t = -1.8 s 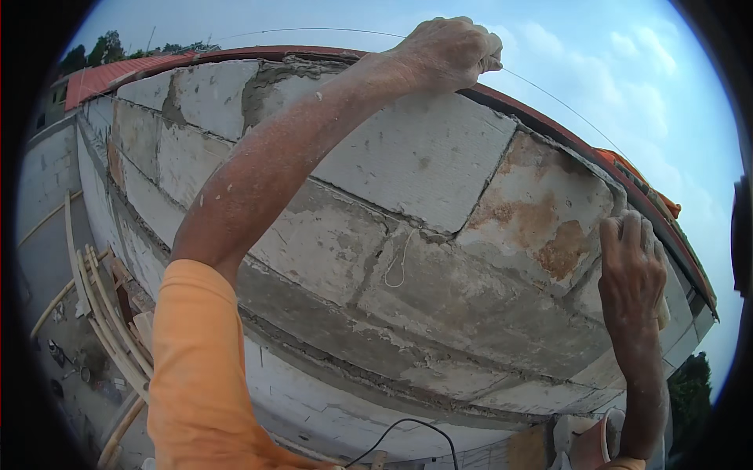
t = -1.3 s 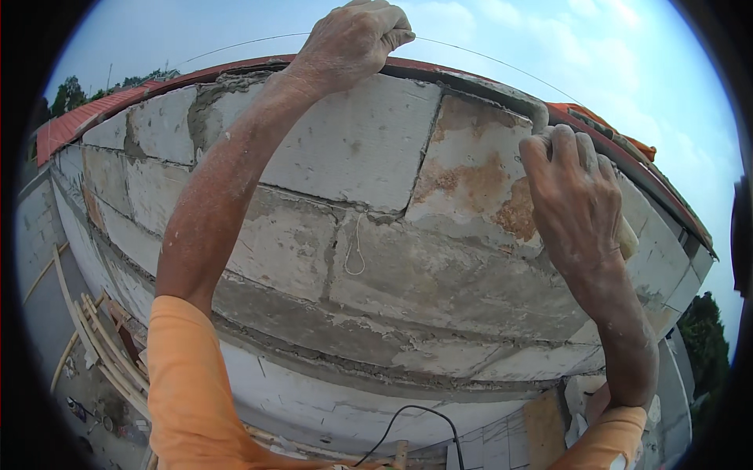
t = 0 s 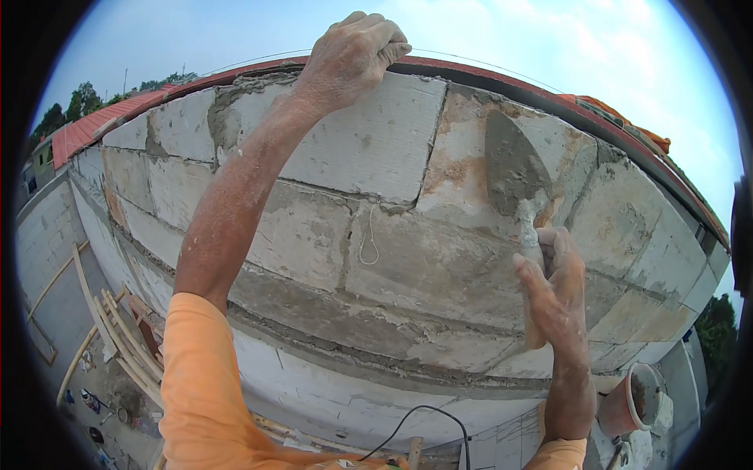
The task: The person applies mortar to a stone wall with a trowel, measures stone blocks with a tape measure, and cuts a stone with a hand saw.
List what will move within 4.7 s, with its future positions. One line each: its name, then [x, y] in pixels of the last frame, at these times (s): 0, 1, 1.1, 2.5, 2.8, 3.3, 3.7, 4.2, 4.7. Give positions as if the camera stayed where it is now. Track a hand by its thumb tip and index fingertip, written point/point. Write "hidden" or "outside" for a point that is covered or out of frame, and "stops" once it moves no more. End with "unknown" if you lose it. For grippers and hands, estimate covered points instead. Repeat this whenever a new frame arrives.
mortar trowel with wooden handle: [524, 206] [518, 263] [507, 260] [268, 148] [272, 160] [233, 206] [247, 216] [240, 240] [266, 214]
left hand: [407, 52]/[398, 48] [202, 208]/[201, 195] [207, 223]/[204, 211] [251, 326]/[246, 318] [229, 354]/[225, 347] [228, 390]/[223, 384] [234, 392]/[229, 387] [236, 416]/[232, 412] [237, 417]/[234, 413]
right hand: [527, 258]/[537, 250] [505, 306]/[516, 292] [495, 303]/[508, 287] [255, 179]/[278, 165] [259, 197]/[281, 186] [224, 228]/[239, 216] [238, 235]/[252, 225] [235, 268]/[247, 252] [252, 255]/[270, 241]

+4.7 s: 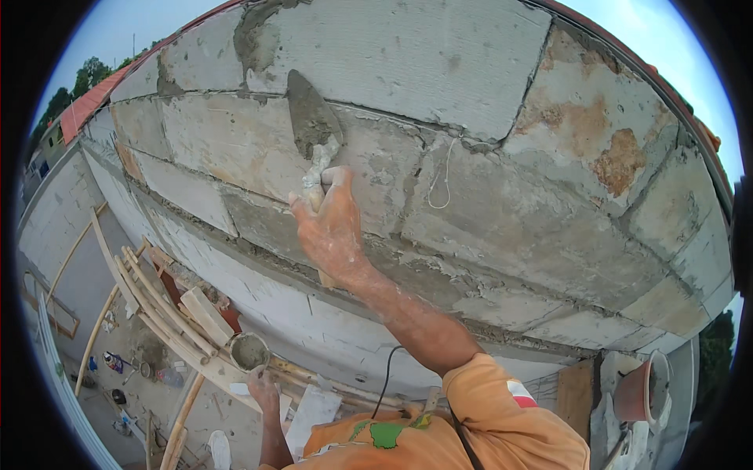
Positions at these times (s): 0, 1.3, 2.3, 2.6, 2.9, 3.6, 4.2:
mortar trowel with wooden handle: [319, 150] outside outside outside outside outside outside
left hand: [266, 373]/[263, 369] [460, 373]/[458, 369] [553, 376]/[552, 371] [558, 372]/[558, 366] [562, 371]/[563, 363] [613, 394]/[616, 366] [644, 354]/[631, 358]
right hand: [300, 199]/[322, 182] outside outside outside outside outside outside

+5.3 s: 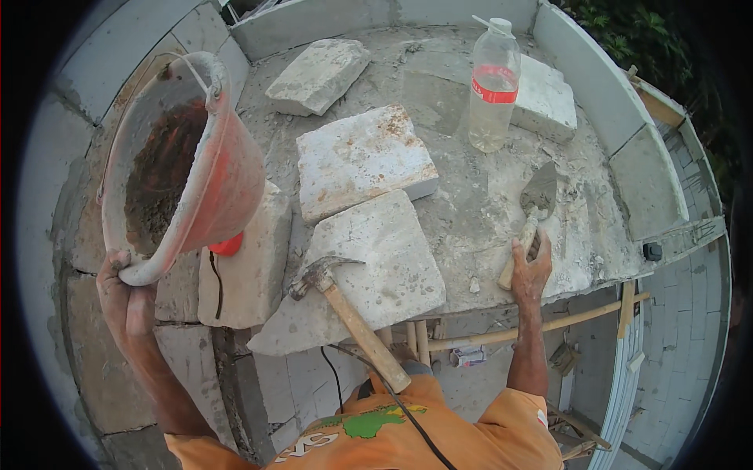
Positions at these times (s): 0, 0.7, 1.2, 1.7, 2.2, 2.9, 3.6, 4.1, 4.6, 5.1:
pink mortar bucket: [182, 170] [370, 47] [385, 61] stops
red tape measure: [227, 243] [227, 243] [227, 243] [227, 243] [227, 243] [225, 235] [283, 148] [340, 153] [342, 146] [342, 146]
pointed white stone slab: [365, 270] [365, 270] [365, 270] [365, 270] [365, 270] [365, 270] [365, 270] [365, 270] [363, 281] [384, 262]
left hand: [124, 254]/[127, 242] [338, 53]/[328, 51] [358, 59]/[357, 60] [236, 126]/[219, 106] [178, 304]/[160, 286] [242, 256]/[204, 232] [301, 155]/[273, 147] [348, 136]/[319, 118] [249, 351]/[231, 335] [278, 347]/[287, 324]
right hand: [516, 241]/[537, 226] [513, 243]/[533, 224] [511, 246]/[535, 229] [514, 236]/[530, 220] [519, 229]/[535, 214] [525, 229]/[542, 216] [520, 230]/[538, 213] [519, 231]/[538, 217] [523, 230]/[545, 214] [389, 329]/[423, 289]

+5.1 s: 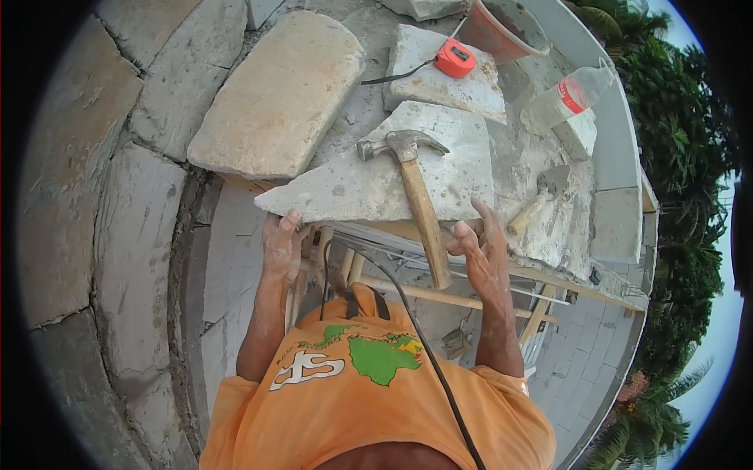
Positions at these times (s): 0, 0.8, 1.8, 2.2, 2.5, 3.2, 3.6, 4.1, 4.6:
claw hammer with wooden handle: [419, 206] [571, 201] [562, 241] [557, 234] [560, 228] [563, 233] stops
pointed white stone slab: [406, 173] [410, 175] [474, 169] [466, 154] [451, 152] [478, 152] [453, 151] [427, 148] [421, 133]
left hand: [293, 212]/[298, 192] [308, 220]/[301, 195] [356, 179]/[338, 125] [352, 143]/[341, 112] [329, 146]/[328, 117] [368, 125]/[344, 107] [349, 124]/[310, 112] [299, 172]/[269, 127] [303, 177]/[274, 132]
right hand: [453, 225]/[473, 205] [550, 229]/[571, 221] [552, 256]/[566, 259] [545, 249]/[560, 250] [545, 241]/[555, 242] [554, 212]/[574, 213] [475, 168]/[498, 150] [479, 124]/[499, 110] [428, 58]/[457, 47]

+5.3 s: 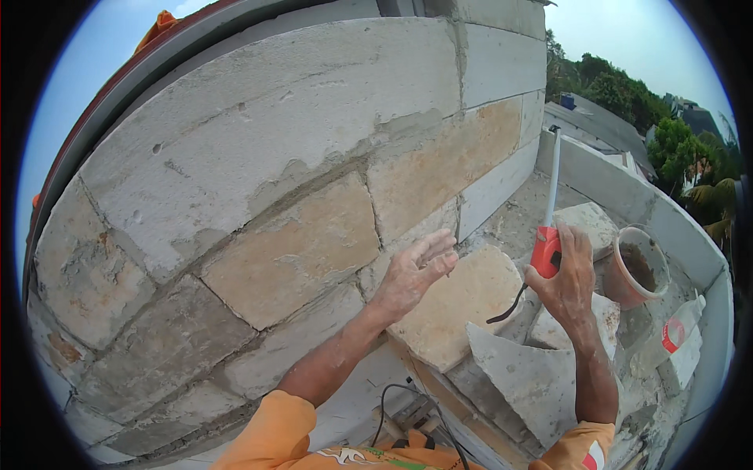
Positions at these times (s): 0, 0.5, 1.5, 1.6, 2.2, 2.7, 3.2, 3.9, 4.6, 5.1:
red tape measure: [546, 251] [457, 224] [455, 224] [461, 225] [494, 201] [475, 185] [477, 177] [471, 174] [466, 170] [469, 168]
left hand: [448, 256]/[440, 233] [431, 156]/[452, 167] [411, 20]/[429, 42] [426, 31]/[432, 53] [340, 50]/[329, 18] unknown
right hand: [533, 270]/[555, 230] [445, 250]/[460, 188] [449, 212]/[442, 195] [457, 215]/[450, 202] [488, 188]/[490, 179] [469, 172]/[476, 161] [470, 162]/[474, 155] [466, 161]/[477, 152] stops

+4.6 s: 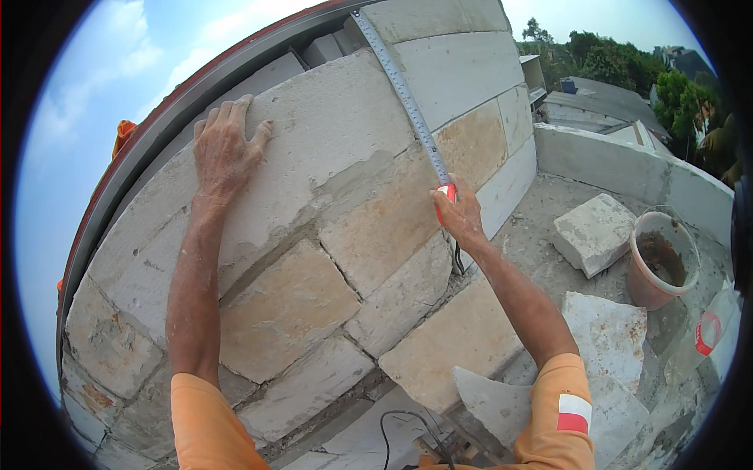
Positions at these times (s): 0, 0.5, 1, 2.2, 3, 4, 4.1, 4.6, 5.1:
red tape measure: [446, 201] [448, 198] [449, 196] [450, 194] [449, 194] [456, 200] [460, 205] [468, 227] [442, 273]
right hand: [434, 193]/[448, 177] [435, 192]/[452, 174] [435, 192]/[451, 175] [435, 190]/[453, 172] [435, 190]/[452, 171] [444, 192]/[459, 175] [450, 191]/[461, 179] [454, 206]/[452, 203] [434, 267]/[431, 251]

